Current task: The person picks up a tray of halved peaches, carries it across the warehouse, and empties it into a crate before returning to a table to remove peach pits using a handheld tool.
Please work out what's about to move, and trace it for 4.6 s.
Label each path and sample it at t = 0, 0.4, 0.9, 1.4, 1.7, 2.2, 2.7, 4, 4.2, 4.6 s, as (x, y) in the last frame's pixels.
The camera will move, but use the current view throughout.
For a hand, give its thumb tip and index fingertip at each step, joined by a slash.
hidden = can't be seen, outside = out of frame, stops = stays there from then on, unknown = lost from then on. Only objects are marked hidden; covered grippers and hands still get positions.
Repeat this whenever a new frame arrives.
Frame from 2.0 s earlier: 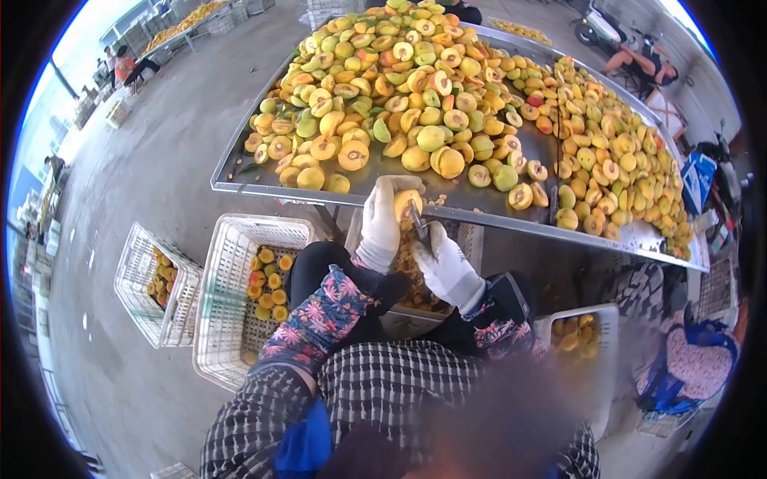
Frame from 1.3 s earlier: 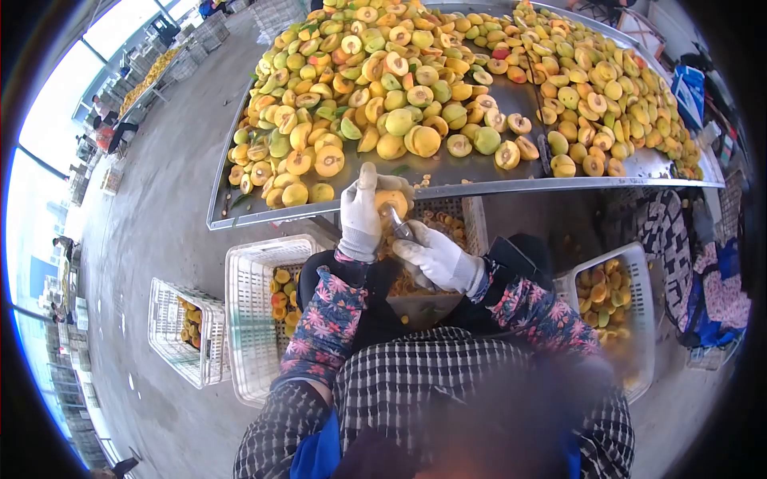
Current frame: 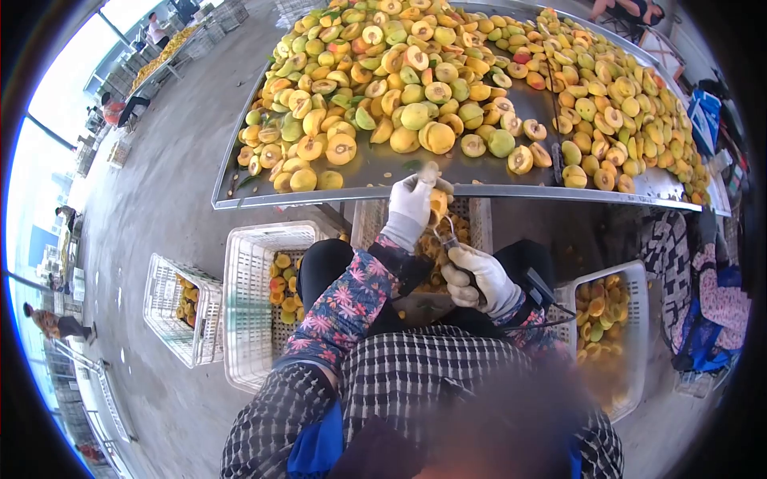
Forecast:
metal pitting tool: (449, 239) (448, 222) (445, 236) (464, 253) (448, 246) (445, 247) (417, 185) (422, 219) stops
large yellow peach half: (340, 148) (340, 148) (340, 148) (340, 148) (340, 149) (370, 139) (386, 164) (407, 198) (412, 196) (418, 201)
left hand: (432, 164)/(445, 187) (411, 162)/(438, 185) (437, 167)/(455, 192) (329, 172)/(320, 174) (338, 148)/(325, 140) (362, 134)/(361, 124) (324, 142)/(371, 130) (371, 157)/(414, 175) (385, 160)/(418, 177) (410, 163)/(427, 184)
right hand: (454, 250)/(452, 259) (443, 240)/(444, 241) (446, 243)/(443, 253) (466, 269)/(470, 254) (451, 265)/(459, 248) (443, 265)/(447, 251) (418, 214)/(420, 198) (424, 236)/(429, 219) (425, 237)/(431, 221) (422, 239)/(426, 233)

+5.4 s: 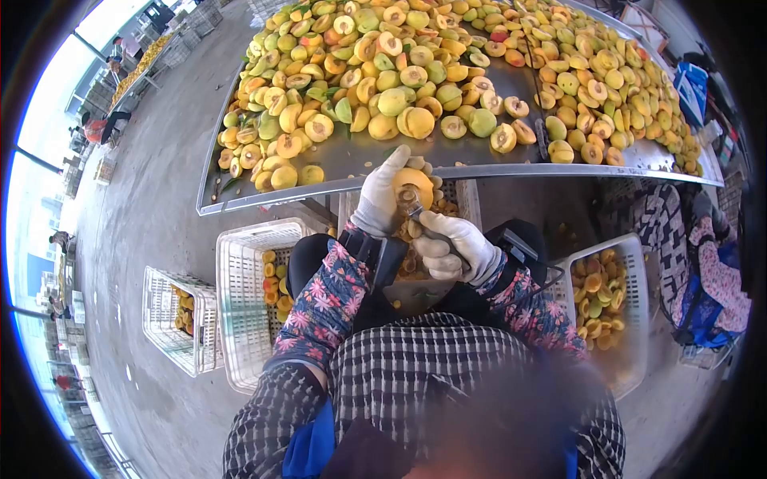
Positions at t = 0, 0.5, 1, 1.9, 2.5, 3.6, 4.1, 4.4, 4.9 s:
metal pitting tool: (416, 212) (435, 234) (431, 233) (397, 187) (405, 206) (466, 221) (500, 118) (481, 102) (479, 86)
greenish-yellow peach half: (310, 176) (310, 176) (329, 173) (381, 166) (387, 185) hidden hidden hidden hidden
green peach half: (482, 122) (482, 122) (482, 122) (482, 122) (482, 122) (482, 122) (482, 122) (466, 129) (447, 152)
left hand: (398, 148)/(416, 164) (305, 157)/(303, 156) (329, 171)/(316, 163) (351, 151)/(377, 139) (363, 148)/(393, 162) (299, 193)/(287, 187) (292, 170)/(273, 156) (301, 166)/(283, 148) (341, 98)/(334, 85)
right hand: (428, 213)/(419, 234) (440, 253)/(440, 251) (439, 246)/(437, 224) (399, 207)/(403, 181) (405, 226)/(407, 190) (464, 232)/(467, 213) (503, 123)/(512, 116) (478, 108)/(483, 102) (476, 90)/(487, 93)

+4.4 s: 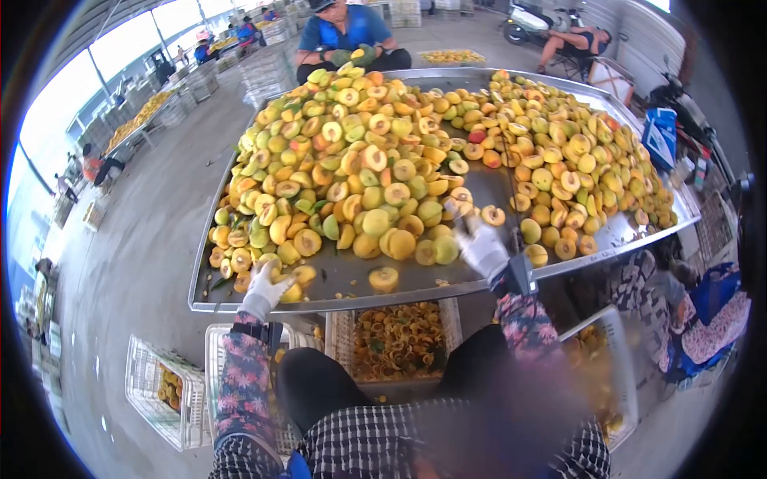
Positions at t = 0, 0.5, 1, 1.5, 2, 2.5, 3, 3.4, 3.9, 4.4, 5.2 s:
metal pitting tool: (459, 223) (458, 198) (425, 220) (431, 219) (368, 331) (395, 334) (387, 334) (394, 335) (395, 336) (397, 347) (406, 353)
orange-yellow peach half: hidden hidden hidden (311, 213) (347, 317) (359, 329) (371, 319) (378, 316) (391, 323) (398, 330) hidden
green peach half: (445, 249) (427, 273) stops
left hand: (291, 280)/(273, 260) (329, 221)/(323, 204) (389, 158)/(379, 146) (291, 193)/(310, 194) (310, 295)/(350, 278) (316, 307)/(353, 292) (337, 300)/(366, 291) (361, 292)/(381, 290) (380, 296)/(397, 305) (400, 305)/(407, 311) (354, 283)/(325, 282)
right hand: (456, 230)/(461, 222) (455, 204)/(465, 204) (423, 228)/(432, 225) (427, 228)/(431, 218) (364, 336)/(359, 310) (393, 360)/(397, 339) (390, 346)/(395, 324) (396, 346)/(398, 332) (394, 345)/(390, 356) (403, 350)/(395, 364) (412, 366)/(415, 344)

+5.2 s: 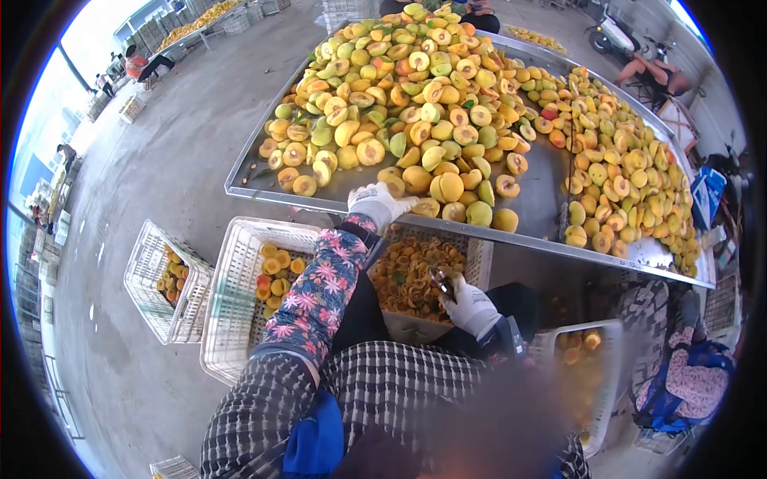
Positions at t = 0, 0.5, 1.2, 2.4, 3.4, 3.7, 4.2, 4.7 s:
metal pitting tool: (442, 283) (442, 226) (435, 245) (433, 261) (443, 268) (442, 290) (449, 277) (448, 249)
orange-yellow peach half: (404, 202) (421, 204) (432, 222) (440, 245) (452, 241) (439, 231) hidden hidden
pale yellow peach half: (424, 207) (424, 207) (424, 207) (424, 207) (424, 207) (424, 207) (424, 207) (417, 190)
left hand: (414, 198)/(382, 192) (404, 184)/(419, 177) (404, 190)/(436, 201) (451, 211)/(450, 244) (433, 202)/(453, 222) (417, 192)/(440, 208) (382, 188)/(371, 175) (414, 183)/(418, 175)
right hand: (444, 297)/(452, 277) (439, 250)/(447, 226) (440, 258)/(449, 235) (429, 278)/(425, 267) (441, 287)/(434, 274) (448, 309)/(445, 299) (451, 290)/(459, 276) (447, 270)/(453, 254)

